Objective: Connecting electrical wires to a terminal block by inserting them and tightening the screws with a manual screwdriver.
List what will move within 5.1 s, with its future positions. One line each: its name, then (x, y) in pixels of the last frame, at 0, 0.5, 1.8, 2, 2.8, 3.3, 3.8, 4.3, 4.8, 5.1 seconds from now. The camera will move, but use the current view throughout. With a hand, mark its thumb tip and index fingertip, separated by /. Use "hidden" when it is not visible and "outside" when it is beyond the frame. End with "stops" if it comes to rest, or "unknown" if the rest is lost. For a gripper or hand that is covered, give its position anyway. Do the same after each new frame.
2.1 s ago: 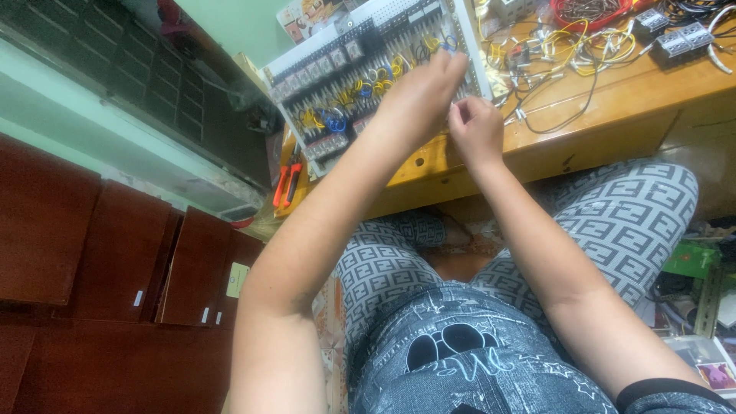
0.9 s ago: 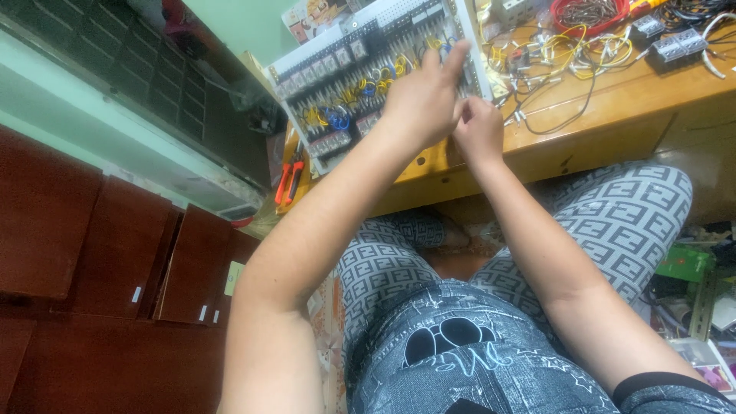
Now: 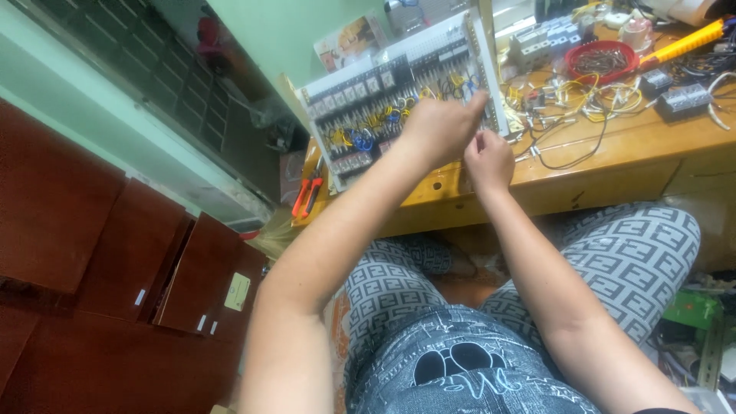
orange and blue screwdriver: hidden hidden hidden hidden hidden hidden hidden hidden (456, 135) (403, 181)
left hand: (464, 124)/(480, 103) (475, 126)/(481, 93) (480, 120)/(497, 97) (483, 124)/(489, 99) (467, 119)/(467, 95) (466, 116)/(467, 90) (470, 117)/(464, 88) (472, 123)/(480, 103) (458, 139)/(451, 132) (386, 179)/(394, 178)

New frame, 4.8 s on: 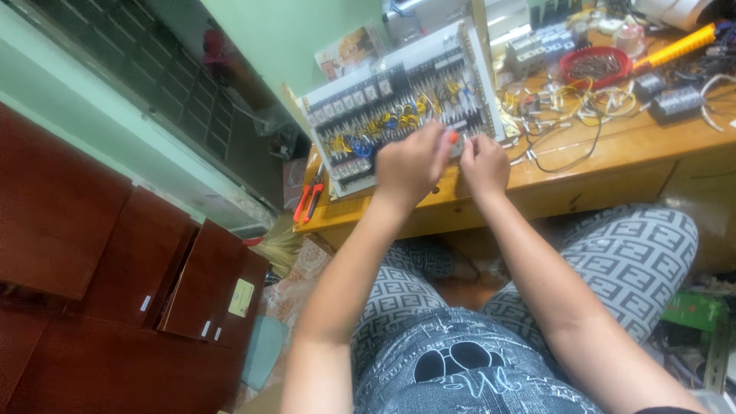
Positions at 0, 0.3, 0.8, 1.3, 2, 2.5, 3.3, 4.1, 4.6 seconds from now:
orange and blue screwdriver: (452, 138) (403, 184) (402, 185) (405, 178) (428, 142) (442, 139) (462, 130) hidden hidden
left hand: (454, 141)/(447, 135) (385, 182)/(394, 182) (380, 188)/(388, 186) (390, 185)/(390, 181) (428, 149)/(420, 139) (444, 149)/(435, 139) (463, 152)/(466, 140) (473, 138)/(481, 129) (476, 133)/(486, 123)

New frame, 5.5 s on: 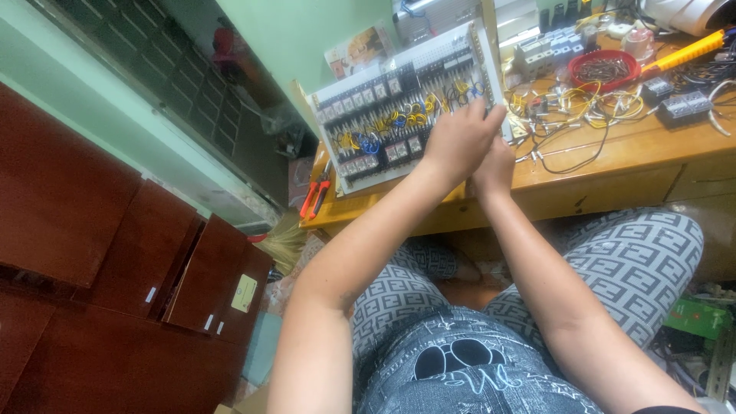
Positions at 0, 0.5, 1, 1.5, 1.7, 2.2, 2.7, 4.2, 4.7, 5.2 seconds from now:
orange and blue screwdriver: hidden hidden hidden (471, 153) (458, 160) (427, 177) (401, 191) (442, 150) (450, 141) hidden
left hand: (483, 126)/(493, 117) (490, 125)/(494, 117) (481, 134)/(499, 108) (473, 152)/(479, 136) (483, 143)/(493, 131) (478, 137)/(486, 126) (390, 192)/(383, 190) (443, 165)/(441, 157) (450, 153)/(455, 146) (463, 145)/(474, 144)
right hand: (471, 145)/(472, 145) (470, 145)/(470, 145) (470, 145)/(470, 144) (486, 139)/(483, 136) (487, 143)/(491, 141) (486, 145)/(488, 141) (482, 144)/(474, 142) (466, 151)/(468, 153) stops

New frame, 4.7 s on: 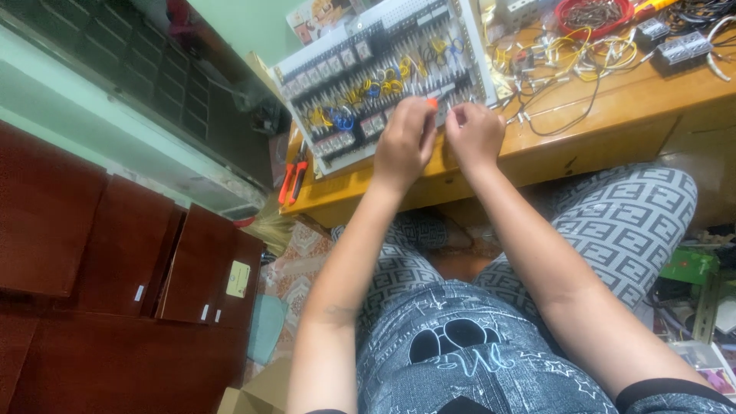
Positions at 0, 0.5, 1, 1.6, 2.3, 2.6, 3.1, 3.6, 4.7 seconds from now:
left hand: (433, 118)/(437, 111) (447, 108)/(458, 107) (447, 90)/(456, 83) (453, 84)/(471, 52) (463, 74)/(459, 71) (460, 72)/(462, 54) (469, 77)/(466, 37) (469, 70)/(447, 58) (463, 79)/(467, 59)
right hand: (449, 114)/(452, 116) (451, 115)/(454, 118) (456, 112)/(457, 122) (452, 112)/(458, 122) (455, 113)/(459, 118) (455, 113)/(458, 118) (443, 112)/(456, 99) (450, 108)/(453, 108) (457, 110)/(451, 107)

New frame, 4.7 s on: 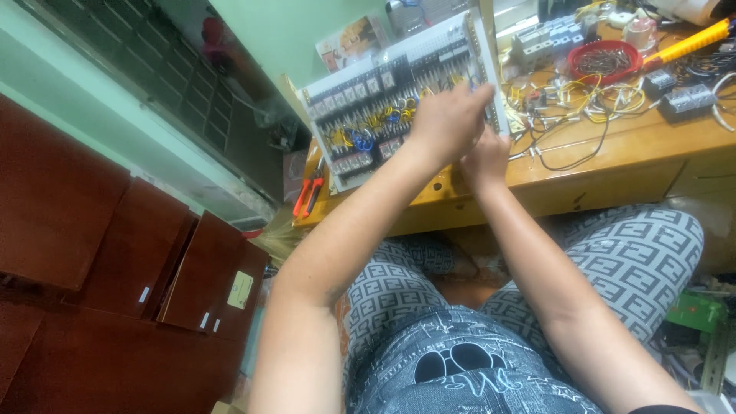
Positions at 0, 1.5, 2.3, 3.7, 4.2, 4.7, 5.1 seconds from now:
orange and blue screwdriver: hidden hidden hidden (414, 199) (426, 182) stops
left hand: (481, 115)/(486, 97) (481, 123)/(484, 95) (470, 113)/(465, 121) (414, 208)/(410, 195) (424, 192)/(421, 181) stops
right hand: (473, 143)/(467, 139) (480, 141)/(472, 134) (475, 140)/(471, 138) (490, 139)/(501, 132) (486, 151)/(490, 143) (506, 140)/(512, 139) (512, 162)/(517, 156)

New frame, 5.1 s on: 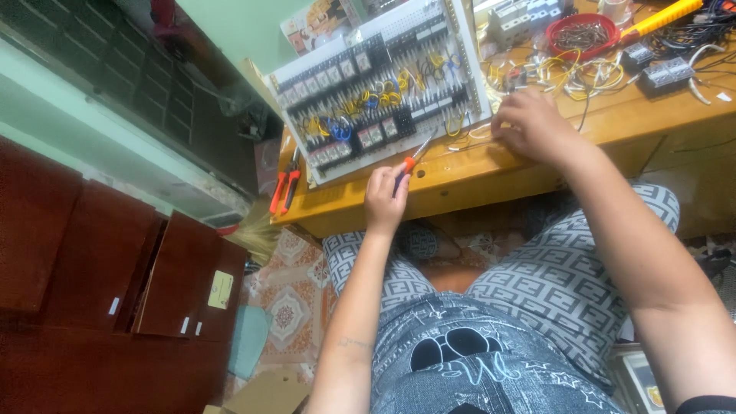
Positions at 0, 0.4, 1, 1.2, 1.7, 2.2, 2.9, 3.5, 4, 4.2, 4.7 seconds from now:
orange and blue screwdriver: (408, 164) (392, 171) (379, 207) (408, 208) (412, 167) (387, 169) (392, 152) (425, 112) hidden hidden hidden
short white wire: (474, 144) (452, 137) (445, 200) (438, 192) (442, 151) (438, 140) (432, 144) (427, 143) hidden hidden hidden
left hand: (408, 177)/(404, 165) (392, 180)/(376, 174) (384, 192)/(377, 186) (441, 208)/(428, 181) (445, 159)/(422, 136) (388, 164)/(376, 145) (393, 153)/(376, 137) (433, 118)/(428, 96) (437, 137)/(447, 124) (439, 132)/(445, 124) (450, 102)/(454, 91)
right hand: (493, 139)/(498, 133) (463, 165)/(452, 161) (458, 197)/(452, 192) (459, 191)/(454, 187) (430, 124)/(432, 117) (439, 126)/(443, 119) (444, 124)/(444, 126) (439, 120)/(440, 123) (441, 123)/(442, 125) (442, 124)/(442, 126) (449, 125)/(452, 138)

